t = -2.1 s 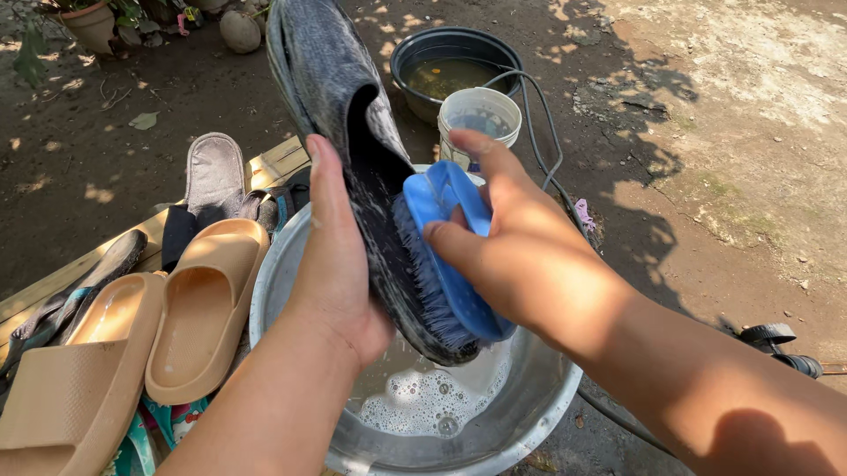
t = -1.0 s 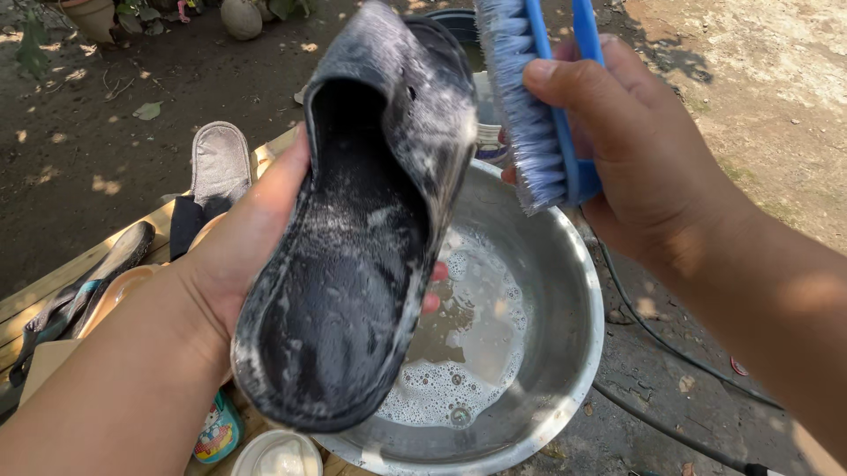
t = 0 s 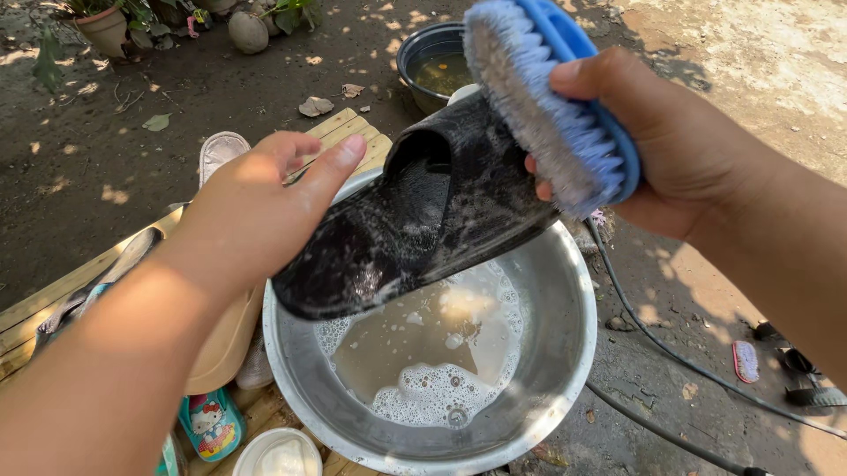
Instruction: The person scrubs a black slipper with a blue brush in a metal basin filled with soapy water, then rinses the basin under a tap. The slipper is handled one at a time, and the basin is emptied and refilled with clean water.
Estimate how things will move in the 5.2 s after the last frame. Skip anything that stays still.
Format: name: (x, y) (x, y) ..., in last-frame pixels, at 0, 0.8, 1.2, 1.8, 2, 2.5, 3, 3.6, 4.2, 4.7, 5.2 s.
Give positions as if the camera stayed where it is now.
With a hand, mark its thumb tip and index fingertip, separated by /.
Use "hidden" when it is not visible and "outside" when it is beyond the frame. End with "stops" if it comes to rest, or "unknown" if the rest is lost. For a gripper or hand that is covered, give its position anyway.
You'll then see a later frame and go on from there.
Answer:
black slipper: (423, 212) (424, 169) (459, 143) (372, 176) (390, 199) (382, 183) (397, 210) (414, 209) (401, 186) (416, 202) (332, 199)
blue scrub brush: (549, 106) (482, 188) (503, 156) (415, 101) (413, 123) (433, 157) (424, 164) (442, 149) (444, 139) (451, 148) (398, 192)
left hand: (352, 143)/(326, 159) (407, 210)/(409, 141) (430, 137)/(438, 116) (283, 7)/(405, 50) (296, 31)/(397, 53) (236, 9)/(354, 32) (267, 52)/(382, 60) (285, 58)/(394, 59) (262, 54)/(363, 49) (299, 37)/(398, 40) (200, 32)/(332, 39)
right hand: (556, 81)/(514, 86) (448, 134)/(420, 149) (484, 123)/(498, 100) (386, 85)/(393, 49) (394, 199)/(390, 75) (423, 212)/(411, 110) (376, 171)/(368, 71) (408, 183)/(392, 110) (433, 195)/(420, 133) (447, 195)/(448, 144) (397, 247)/(342, 152)

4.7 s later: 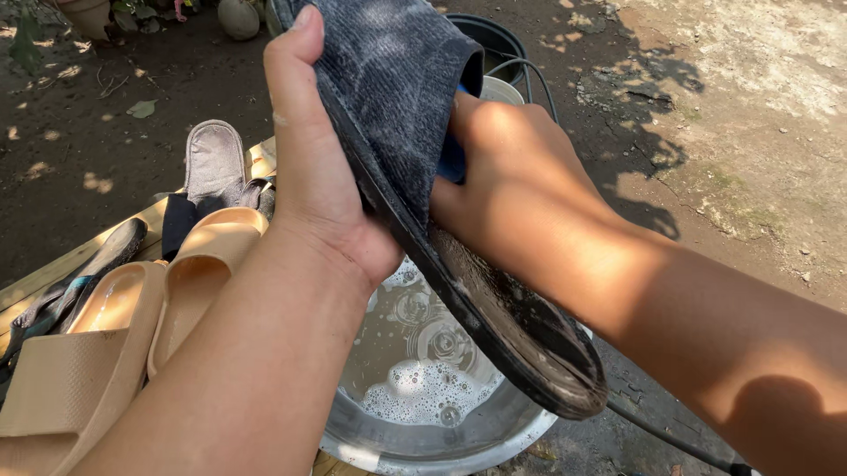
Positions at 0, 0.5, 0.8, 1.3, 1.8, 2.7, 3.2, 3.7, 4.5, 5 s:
black slipper: (417, 198) (328, 193) (309, 84) (283, 117) (458, 165) (354, 170) (384, 171) (422, 174) (404, 169) (423, 155)
blue scrub brush: (453, 143) (400, 188) (416, 117) (396, 156) (482, 100) (408, 168) (430, 147) (463, 136) (445, 141) (446, 138)
left hand: (297, 20)/(401, 28) (189, 11)/(331, 25) outside outside (318, 15)/(420, 18) outside (225, 8)/(370, 15) (283, 23)/(402, 37) outside/(368, 3) (427, 29)/(463, 95)
right hand: (447, 192)/(448, 139) (398, 246)/(340, 145) (473, 197)/(452, 130) (466, 218)/(413, 154) (466, 146)/(460, 83) (418, 255)/(369, 135) (432, 227)/(394, 127) (458, 191)/(453, 156) (448, 201)/(436, 125) (435, 187)/(427, 162)

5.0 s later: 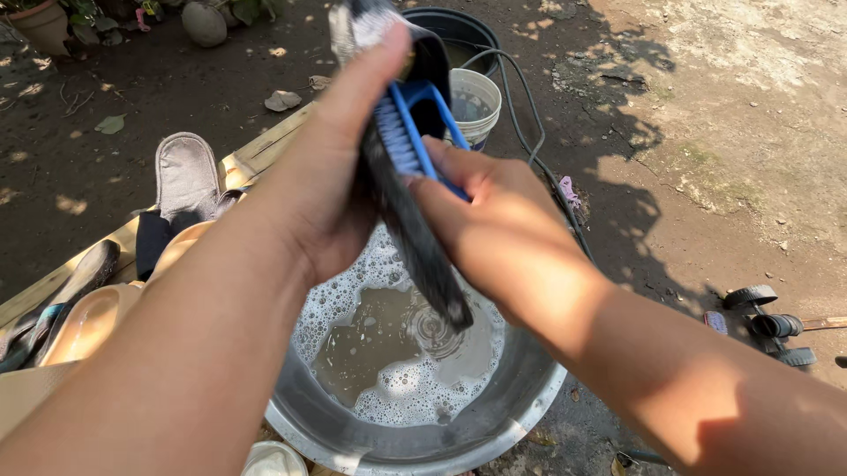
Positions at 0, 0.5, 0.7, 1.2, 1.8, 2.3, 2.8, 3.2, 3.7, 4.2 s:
black slipper: (397, 159) (402, 175) (414, 159) (385, 103) (393, 105) (343, 77) (341, 81) (348, 82) (354, 84) (341, 114)
blue scrub brush: (421, 139) (421, 149) (443, 154) (432, 168) (445, 120) (389, 132) (398, 160) (400, 127) (407, 143) (398, 187)
left hand: (387, 30)/(435, 94) (395, 175)/(434, 176) (401, 138)/(449, 163) (340, 67)/(427, 100) (329, 25)/(457, 45) (298, 35)/(421, 47) (279, 49)/(398, 49) (296, 39)/(411, 47) (304, 71)/(397, 83) (290, 74)/(393, 89)
right hand: (412, 190)/(404, 165) (446, 172)/(448, 155) (461, 162)/(472, 123) (409, 155)/(451, 103) (399, 123)/outside (398, 183)/(386, 27) (410, 218)/(395, 72) (412, 195)/(426, 70) (425, 190)/(432, 74) (406, 203)/(410, 101)

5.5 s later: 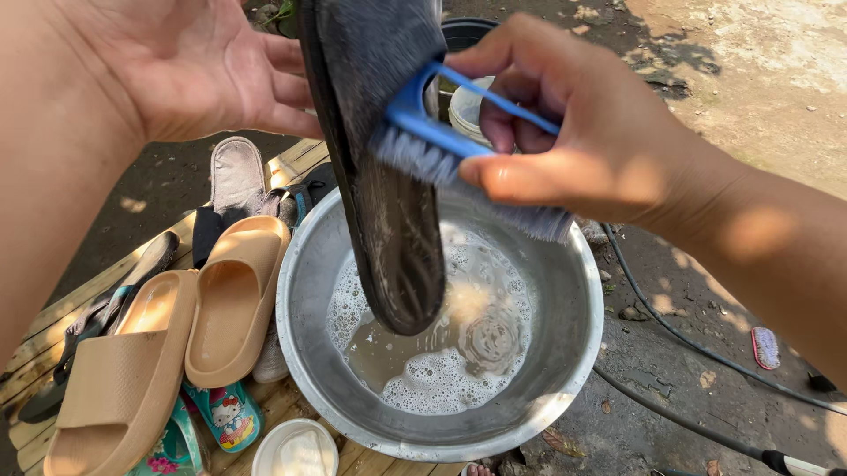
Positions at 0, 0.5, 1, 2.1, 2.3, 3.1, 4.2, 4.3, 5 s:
black slipper: (384, 139) (369, 130) (436, 80) (410, 205) (367, 228) (421, 281) (217, 272) (224, 285) (255, 288)
blue scrub brush: (470, 152) (482, 175) (549, 93) (503, 196) (542, 221) (543, 256) (451, 271) (446, 276) (357, 267)
left hand: outside outside/(385, 9) outside/(408, 10) (320, 172)/(327, 188) (316, 232)/(299, 222) (427, 334)/(377, 314) (220, 309)/(162, 287) (224, 330)/(159, 295) (272, 235)/(230, 234)
right hand: (473, 178)/(461, 86) (469, 224)/(447, 116) (514, 126)/(523, 77) (501, 231)/(513, 183) (522, 242)/(547, 202) (543, 259)/(549, 234) (433, 265)/(446, 249) (424, 268)/(440, 247) (346, 270)/(362, 250)

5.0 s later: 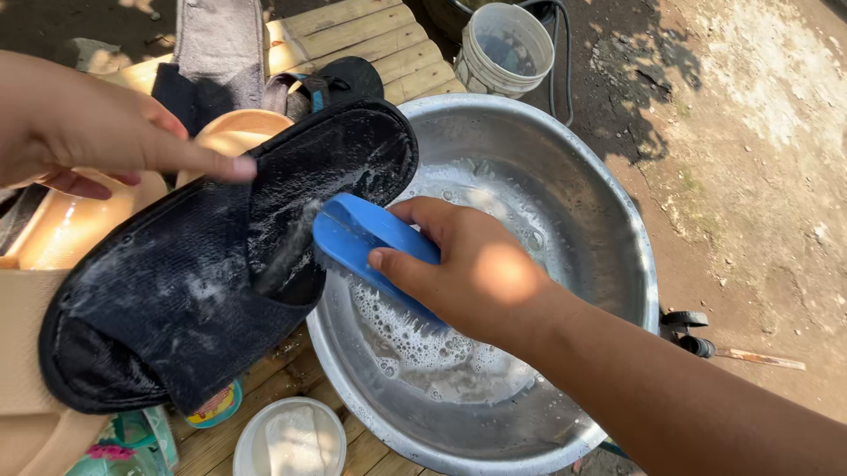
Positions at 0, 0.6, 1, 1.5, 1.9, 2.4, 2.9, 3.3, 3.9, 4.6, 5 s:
black slipper: (216, 63) (158, 74) (265, 45) (557, 191) (501, 260) (449, 287) (403, 279) (384, 278) (460, 314) stops
blue scrub brush: (381, 258) (366, 258) (367, 270) (602, 291) (606, 329) (587, 340) (584, 338) (591, 344) (558, 363) outside outside
small white soap tub: (290, 443) (290, 443) (290, 443) (290, 443) (290, 443) (290, 443) (290, 443) (290, 443) (290, 443) outside outside
left hand: (233, 162)/(154, 138) (97, 89)/(114, 99) outside/(168, 0) (454, 164)/(448, 172) (389, 267)/(380, 271) (397, 298)/(341, 221) (378, 342)/(300, 324) (368, 317)/(324, 255) (366, 309)/(347, 256) outside outside/(190, 465)
right hand: (375, 264)/(384, 231) (364, 257)/(366, 241) (363, 259)/(368, 233) (616, 279)/(593, 266) (618, 325)/(601, 304) (595, 342)/(579, 305) (600, 340)/(580, 299) (604, 344)/(581, 298) (563, 398)/(543, 296) outside outside

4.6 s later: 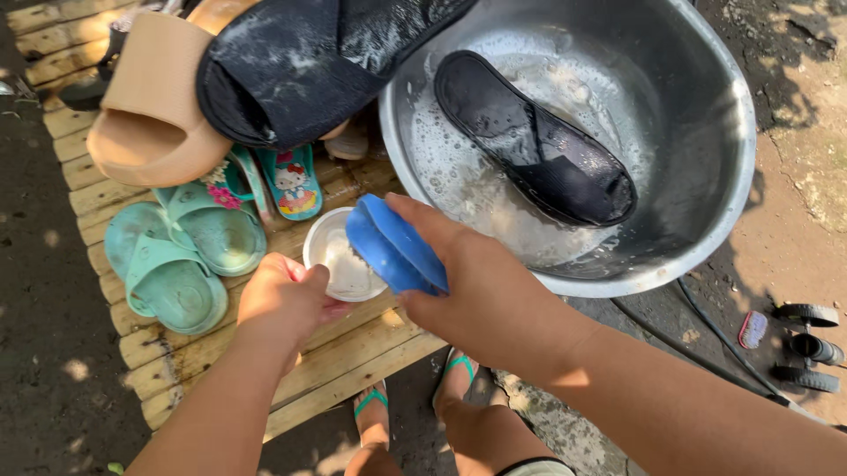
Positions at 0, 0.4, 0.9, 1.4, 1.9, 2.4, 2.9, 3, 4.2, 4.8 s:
black slipper: (533, 141) (533, 141) (533, 141) (533, 141) (491, 91) (527, 87) (648, 22) outside outside outside
blue scrub brush: (397, 249) (363, 216) (407, 215) (633, 174) (709, 149) (718, 169) (710, 138) (701, 117) outside (733, 6)
small white soap tub: (344, 254) (304, 219) (329, 236) (464, 199) stops
left hand: (324, 264)/(309, 269) (338, 215)/(355, 180) (320, 254)/(330, 229) (500, 162)/(457, 120) (481, 137)/(455, 152) (538, 121)/(518, 131) (601, 64)/(579, 51) (599, 47)/(584, 33) outside outside
right hand: (400, 297)/(385, 187) (364, 277)/(351, 160) (404, 224)/(414, 155) (650, 147)/(638, 138) (724, 132)/(710, 122) (749, 149)/(720, 125) (702, 147)/(744, 82) (689, 148)/(741, 55) outside (682, 60)/(673, 24)

